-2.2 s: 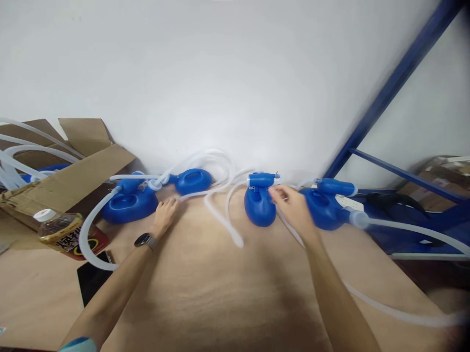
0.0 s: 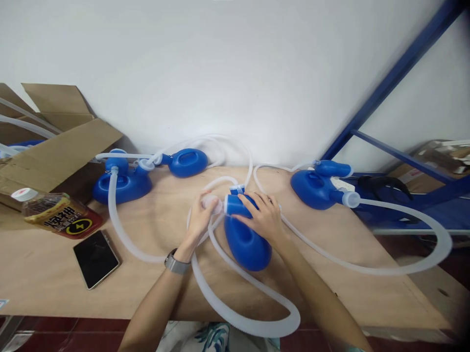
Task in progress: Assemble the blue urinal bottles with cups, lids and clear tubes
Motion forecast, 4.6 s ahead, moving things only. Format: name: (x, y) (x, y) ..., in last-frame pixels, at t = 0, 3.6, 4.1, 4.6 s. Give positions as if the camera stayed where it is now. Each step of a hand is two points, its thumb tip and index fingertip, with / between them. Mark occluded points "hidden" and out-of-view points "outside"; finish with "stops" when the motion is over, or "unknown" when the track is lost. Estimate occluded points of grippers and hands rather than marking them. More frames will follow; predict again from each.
blue urinal bottle: (248, 243) (264, 242) (260, 238) (263, 224)
blue cup with spout: (241, 204) (297, 231) (277, 222) (284, 204)
long clear tube with connector: (283, 325) (288, 327) (304, 330) (306, 298)
round translucent cup lid: (225, 204) hidden (173, 203) (173, 203)
left hand: (215, 198)/(216, 195) (207, 164)/(204, 166) (245, 201)/(234, 213) (193, 188)/(186, 199)
right hand: (236, 213)/(238, 196) (257, 213)/(256, 208) (262, 215)/(257, 206) (267, 199)/(269, 190)

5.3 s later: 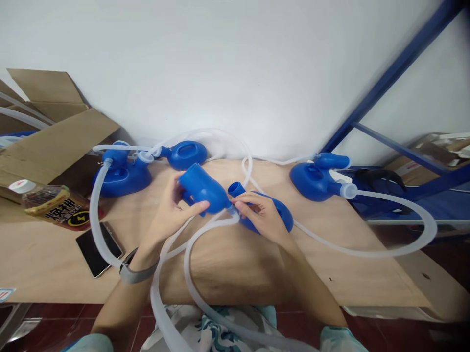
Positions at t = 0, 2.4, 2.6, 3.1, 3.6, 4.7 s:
blue urinal bottle: (270, 215) (270, 215) (270, 215) (261, 211) stops
blue cup with spout: (203, 189) (157, 216) (136, 218) stops
long clear tube with connector: (220, 321) (341, 294) (274, 293) stops
round translucent cup lid: (173, 195) (173, 195) (173, 195) (188, 198) hidden (184, 188)
left hand: (210, 200)/(193, 176) (158, 199)/(150, 193) (173, 199)/(173, 189) (187, 193)/(189, 192) (197, 199)/(200, 193) (243, 193)/(245, 184)
right hand: (232, 204)/(227, 201) (321, 142)/(332, 126) (287, 183)/(283, 173) (271, 207)/(270, 203) stops

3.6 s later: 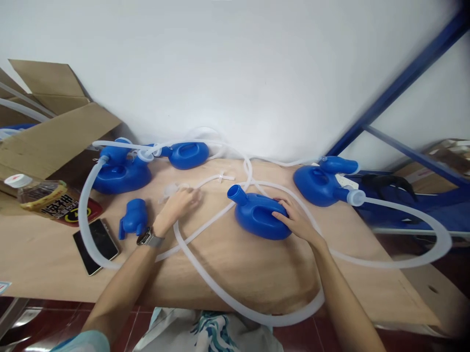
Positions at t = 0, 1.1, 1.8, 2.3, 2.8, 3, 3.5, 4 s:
blue cup with spout: (134, 217) (134, 217) (134, 217) (134, 217) (134, 217) (138, 214) (141, 203) (180, 197)
round translucent cup lid: hidden (184, 188) (184, 188) (184, 188) (184, 188) (184, 188) (179, 187) (206, 178)
left hand: (196, 200)/(200, 193) (243, 196)/(246, 186) (244, 194)/(249, 188) (248, 206)/(255, 183) (186, 191)/(171, 182) (153, 210)/(127, 205) (150, 209)/(136, 195) (189, 209)/(182, 189)
right hand: (272, 211)/(273, 209) (271, 211)/(273, 211) (271, 211)/(273, 211) (273, 211)/(273, 210) (280, 206)/(277, 206) (243, 189)/(242, 188) (178, 193)/(180, 191) (210, 179)/(206, 169)

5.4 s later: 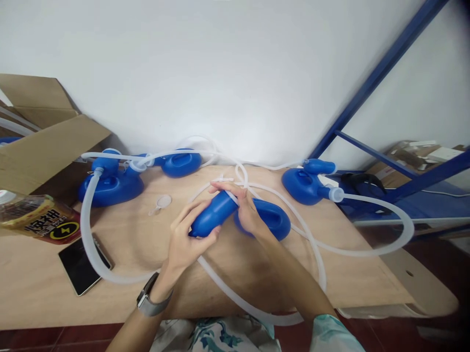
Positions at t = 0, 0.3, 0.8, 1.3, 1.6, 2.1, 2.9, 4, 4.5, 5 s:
blue urinal bottle: (269, 220) (269, 220) (258, 220) stops
blue cup with spout: (214, 213) (213, 210) (202, 201) (219, 200) (219, 200) (219, 200) (219, 200) (219, 200) (215, 198) hidden
long clear tube with connector: (278, 320) (278, 320) (278, 320) (273, 306) (269, 297) (266, 338) (268, 346) (260, 337) (226, 322) (199, 311)
round translucent cup lid: (231, 197) (234, 200) (213, 196) (224, 195) (224, 195) hidden hidden hidden hidden hidden
left hand: (216, 222)/(212, 201) (220, 222)/(215, 203) (206, 209)/(204, 197) unknown
right hand: (243, 187)/(209, 184) (244, 191)/(210, 190) (242, 210)/(241, 191) (257, 210)/(256, 197) (258, 210)/(257, 200) (252, 212)/(251, 200) (256, 199)/(251, 202) (246, 204)/(253, 211) unknown

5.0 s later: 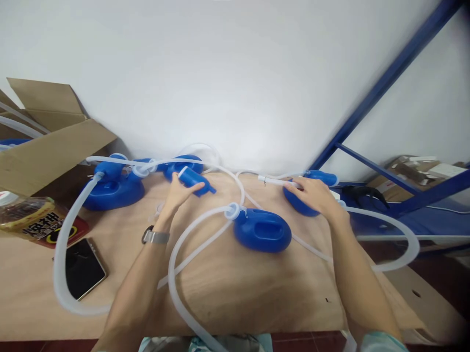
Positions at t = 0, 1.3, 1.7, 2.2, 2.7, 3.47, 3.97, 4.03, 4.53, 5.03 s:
blue cup with spout: hidden (231, 195) (233, 208) (241, 208) (238, 170) (249, 162) (250, 164) (250, 165) (222, 205) (262, 196)
long clear tube with connector: (195, 328) (337, 284) (344, 283) (340, 284) (343, 278) (333, 268) (329, 272) (331, 273) (330, 275) (369, 309)
round translucent cup lid: hidden (195, 199) (195, 216) (202, 218) (195, 177) (209, 177) (209, 177) (210, 179) (212, 201) (244, 186)
small clear cap with strap: (160, 208) (160, 208) (160, 208) (160, 208) (160, 208) (160, 208) (160, 208) (160, 208) (160, 208) (171, 205)
right hand: (283, 183)/(287, 190) (265, 188)/(254, 200) (264, 196)/(259, 209) (257, 201)/(256, 213) unknown

